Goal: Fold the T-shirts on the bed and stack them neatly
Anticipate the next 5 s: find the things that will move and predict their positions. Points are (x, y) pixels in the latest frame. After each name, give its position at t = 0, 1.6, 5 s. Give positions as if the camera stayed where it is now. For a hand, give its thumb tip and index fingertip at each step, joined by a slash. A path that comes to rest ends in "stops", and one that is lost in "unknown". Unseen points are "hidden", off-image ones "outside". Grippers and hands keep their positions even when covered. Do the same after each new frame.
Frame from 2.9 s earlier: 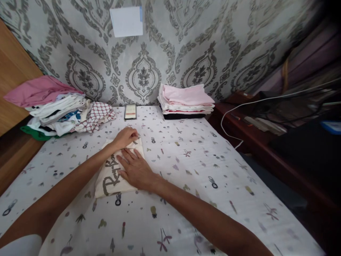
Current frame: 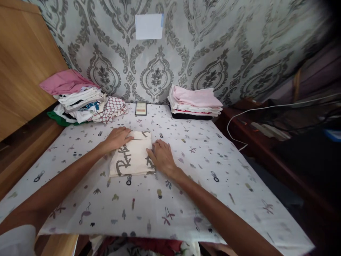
cream T-shirt with grey lettering: (133, 154) (172, 136) (193, 94)
pink T-shirt with yellow smiley print: (65, 82) (65, 82) (180, 136)
left hand: (134, 136)/(131, 133) (162, 133)/(164, 120) (90, 82)/(94, 82)
right hand: (148, 148)/(152, 146) (195, 135)/(196, 130) unknown

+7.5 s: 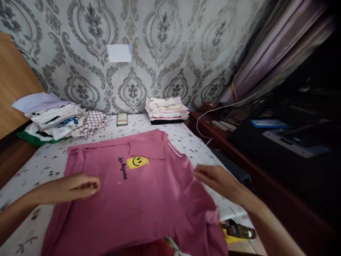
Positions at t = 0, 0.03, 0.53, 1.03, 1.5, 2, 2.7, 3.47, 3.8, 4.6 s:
pink T-shirt with yellow smiley print: (133, 191) (133, 191) (142, 189) (144, 182) (140, 184) (140, 173) (142, 174) (141, 173) (140, 174) (140, 169)
left hand: (102, 184)/(102, 190) (102, 184)/(102, 190) (144, 148)/(147, 149) (147, 122)/(151, 124) (133, 150)/(136, 141) (88, 131)/(87, 134) (97, 143)/(95, 142) (94, 147)/(88, 147) (95, 151)/(95, 146) (83, 123)/(82, 127)
right hand: (193, 174)/(197, 181) (189, 165)/(192, 171) (187, 159)/(192, 165) (206, 173)/(207, 173) (158, 138)/(157, 138) (160, 113)/(159, 116) (153, 130)/(149, 126) (147, 133)/(145, 134) (149, 136)/(148, 137) (148, 125)/(146, 126)

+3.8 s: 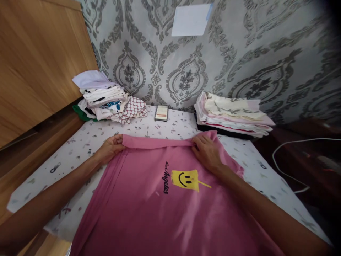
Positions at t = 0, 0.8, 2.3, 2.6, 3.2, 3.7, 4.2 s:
pink T-shirt with yellow smiley print: (173, 195) (173, 186) (164, 179) (164, 181) (160, 172) (161, 175) (161, 183)
left hand: (129, 147)/(130, 140) (123, 111)/(121, 115) (120, 140)/(123, 138) (113, 152)/(113, 153) (111, 143)/(108, 141) (110, 148)/(111, 146) (109, 150)/(110, 146)
right hand: (194, 145)/(191, 145) (195, 130)/(192, 129) (129, 109)/(131, 113) (130, 108)/(131, 112) (131, 108)/(130, 111) (131, 113)/(130, 114) (109, 156)/(110, 154)

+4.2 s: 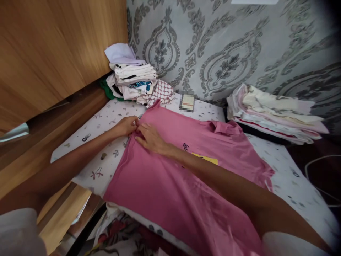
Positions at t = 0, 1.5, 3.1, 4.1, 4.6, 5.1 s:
pink T-shirt with yellow smiley print: (186, 169) (189, 179) (182, 171) (185, 170) (191, 175) (182, 173)
left hand: (136, 130)/(138, 126) (131, 179)/(131, 182) (168, 229)/(171, 236) (266, 148)/(270, 150) unknown
right hand: (137, 135)/(137, 134) (126, 143)/(127, 130) (263, 235)/(253, 216) outside outside (304, 237)/(306, 243)

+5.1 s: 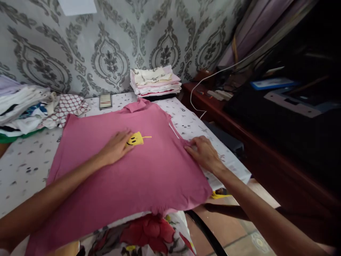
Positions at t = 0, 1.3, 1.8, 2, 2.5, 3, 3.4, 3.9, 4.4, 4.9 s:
pink T-shirt with yellow smiley print: (125, 160) (124, 158) (122, 161) (121, 160) (117, 162) (116, 159) (116, 159) (122, 153) (117, 150) (120, 158)
left hand: (134, 145)/(133, 133) (48, 173)/(44, 165) (42, 221)/(47, 225) (29, 233)/(37, 229) (27, 235)/(44, 224) (60, 169)/(58, 169) (72, 148)/(73, 140) (79, 119)/(84, 116) (61, 116)/(64, 118) (67, 148)/(74, 148)
right hand: (185, 144)/(189, 146) (111, 164)/(107, 166) (105, 171)/(100, 164) (103, 173)/(98, 162) (64, 234)/(58, 214) (74, 195)/(65, 190) (121, 137)/(119, 140) (137, 99)/(135, 101) (140, 90)/(141, 92) (153, 125)/(159, 127)

